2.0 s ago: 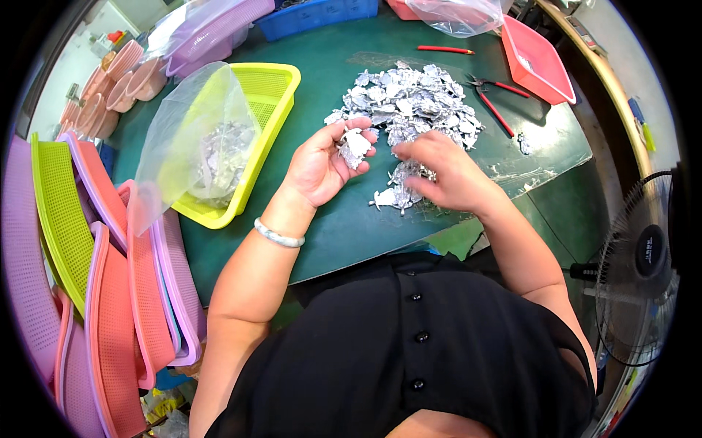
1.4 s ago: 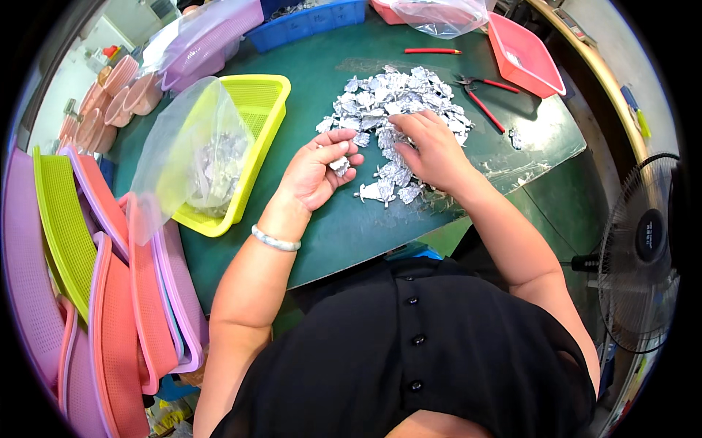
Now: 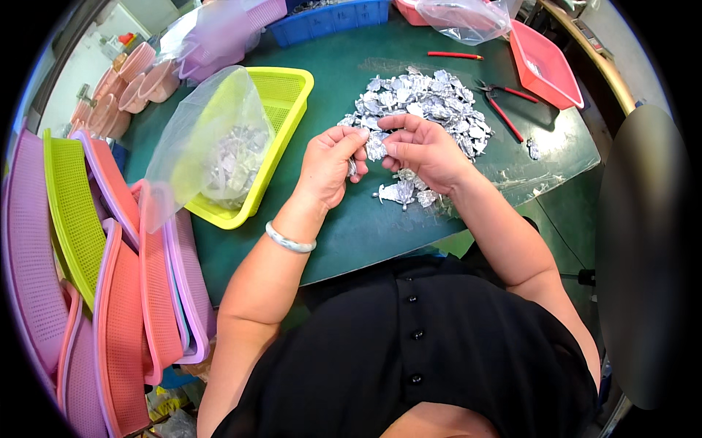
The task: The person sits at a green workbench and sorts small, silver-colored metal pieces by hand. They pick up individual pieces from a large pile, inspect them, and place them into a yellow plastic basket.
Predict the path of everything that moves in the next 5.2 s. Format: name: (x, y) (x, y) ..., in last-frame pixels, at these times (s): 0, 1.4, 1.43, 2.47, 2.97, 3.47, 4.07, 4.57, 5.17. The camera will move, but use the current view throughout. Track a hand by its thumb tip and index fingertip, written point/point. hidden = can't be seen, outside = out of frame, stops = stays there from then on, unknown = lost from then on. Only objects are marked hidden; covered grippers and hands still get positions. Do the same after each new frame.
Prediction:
silver metal piece: (375, 146) (357, 160) (357, 160) hidden hidden hidden hidden hidden hidden
right hand: (391, 146)/(381, 126) (419, 185)/(395, 156) (419, 185)/(396, 156) (398, 152)/(385, 133) (396, 153)/(384, 132) (393, 147)/(382, 128) (393, 146)/(380, 128) unknown

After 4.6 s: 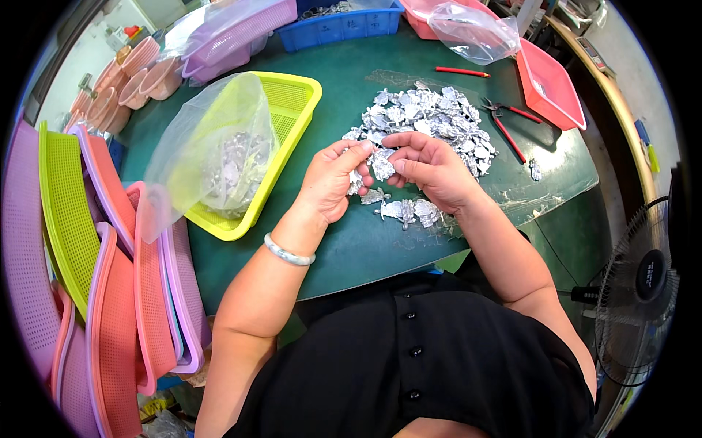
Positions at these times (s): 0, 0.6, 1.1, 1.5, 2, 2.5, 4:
handful of silver metal pieces: (354, 183) (355, 182) (347, 171) (346, 167) (343, 170) (347, 172) hidden
silver metal piece: (382, 164) (382, 163) (360, 151) hidden hidden hidden hidden
left hand: (368, 142)/(371, 152) (367, 143)/(371, 152) (345, 134)/(364, 134) (329, 129)/(357, 136) (349, 143)/(353, 135) (352, 148)/(354, 138) (201, 190)/(214, 175)

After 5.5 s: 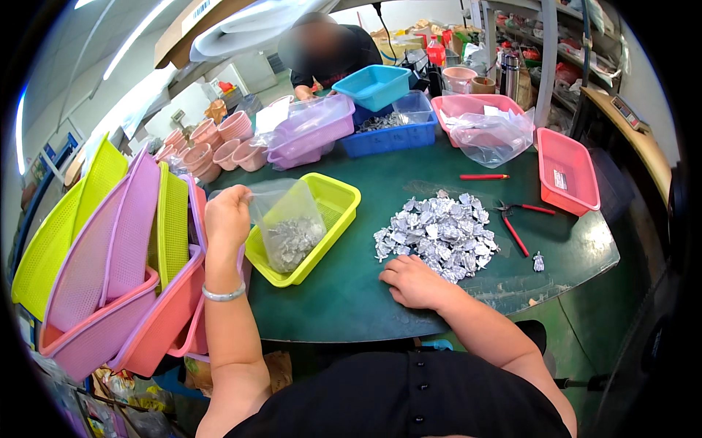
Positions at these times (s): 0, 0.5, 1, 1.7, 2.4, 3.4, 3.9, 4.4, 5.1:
clear plastic bag of metal pieces: (286, 222) (276, 220) (276, 218) (271, 221) stops
silver metal piece: hidden hidden hidden hidden (404, 263) (393, 235) stops
left hand: (243, 197)/(245, 194) (276, 236)/(271, 229) (271, 250)/(263, 250) (395, 238)/(397, 222) (399, 260)/(402, 252) (385, 232)/(389, 235) stops
right hand: (394, 288)/(386, 281) (396, 289)/(385, 280) (398, 288)/(387, 279) (399, 282)/(390, 273) (412, 285)/(411, 281) (401, 230)/(397, 218) stops

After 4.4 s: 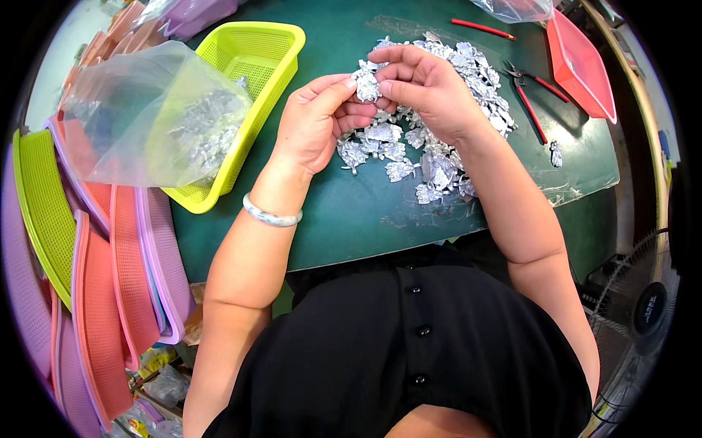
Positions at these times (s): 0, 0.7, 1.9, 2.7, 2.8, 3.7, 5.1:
silver metal piece: (366, 84) (367, 85) (339, 104) hidden hidden (348, 112) hidden
silver metal piece: hidden hidden hidden (385, 102) (385, 102) (359, 93) hidden
left hand: (348, 80)/(362, 79) (349, 81)/(363, 85) (333, 72)/(355, 76) (373, 98)/(376, 103) (372, 98)/(376, 103) (342, 81)/(368, 81) (357, 94)/(358, 88)
right hand: (385, 85)/(372, 62) (384, 85)/(370, 68) (395, 99)/(374, 72) (392, 76)/(384, 54) (392, 76)/(383, 54) (409, 84)/(386, 60) (394, 99)/(367, 69)

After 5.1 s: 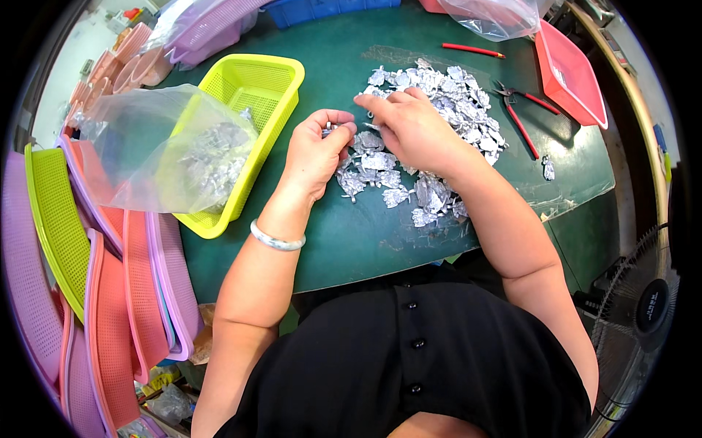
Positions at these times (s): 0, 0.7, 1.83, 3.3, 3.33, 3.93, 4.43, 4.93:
small bunch of silver metal pieces: (328, 131) (343, 155) (350, 139) (350, 157) (350, 158) hidden hidden hidden
left hand: (354, 126)/(355, 120) (357, 125)/(360, 128) (374, 132)/(378, 123) (365, 128)/(366, 133) (364, 128)/(366, 133) (365, 138)/(368, 140) (369, 139)/(370, 143) (371, 140)/(372, 143)
right hand: (389, 129)/(362, 101) (386, 102)/(376, 73) (382, 109)/(371, 84) (392, 107)/(372, 84) (393, 108)/(372, 84) (384, 118)/(369, 93) stops

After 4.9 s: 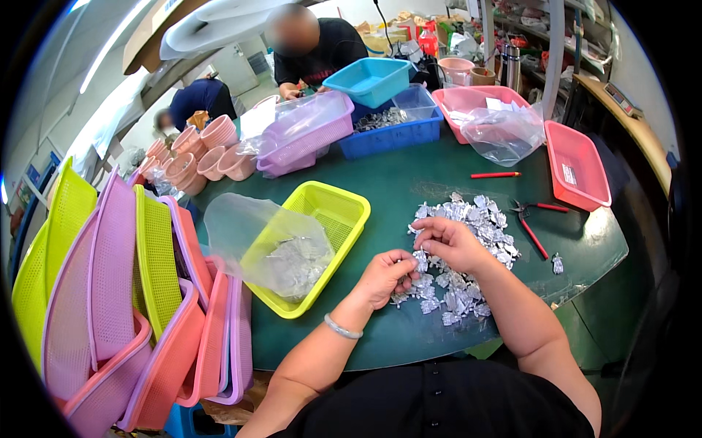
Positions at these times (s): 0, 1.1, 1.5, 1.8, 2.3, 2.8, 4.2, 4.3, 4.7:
silver metal piece: (420, 261) (420, 261) (420, 262) (419, 260) (415, 253) (410, 248) hidden hidden hidden
small bunch of silver metal pieces: hidden hidden hidden hidden (397, 274) (392, 271) (386, 260) (386, 263) (397, 267)
left hand: (414, 261)/(415, 264) (415, 261)/(416, 263) (414, 260)/(416, 260) (413, 258)/(414, 258) (407, 252)/(411, 252) (402, 247)/(405, 247) (382, 233)/(391, 238) (386, 235)/(392, 241) (407, 248)/(407, 250)

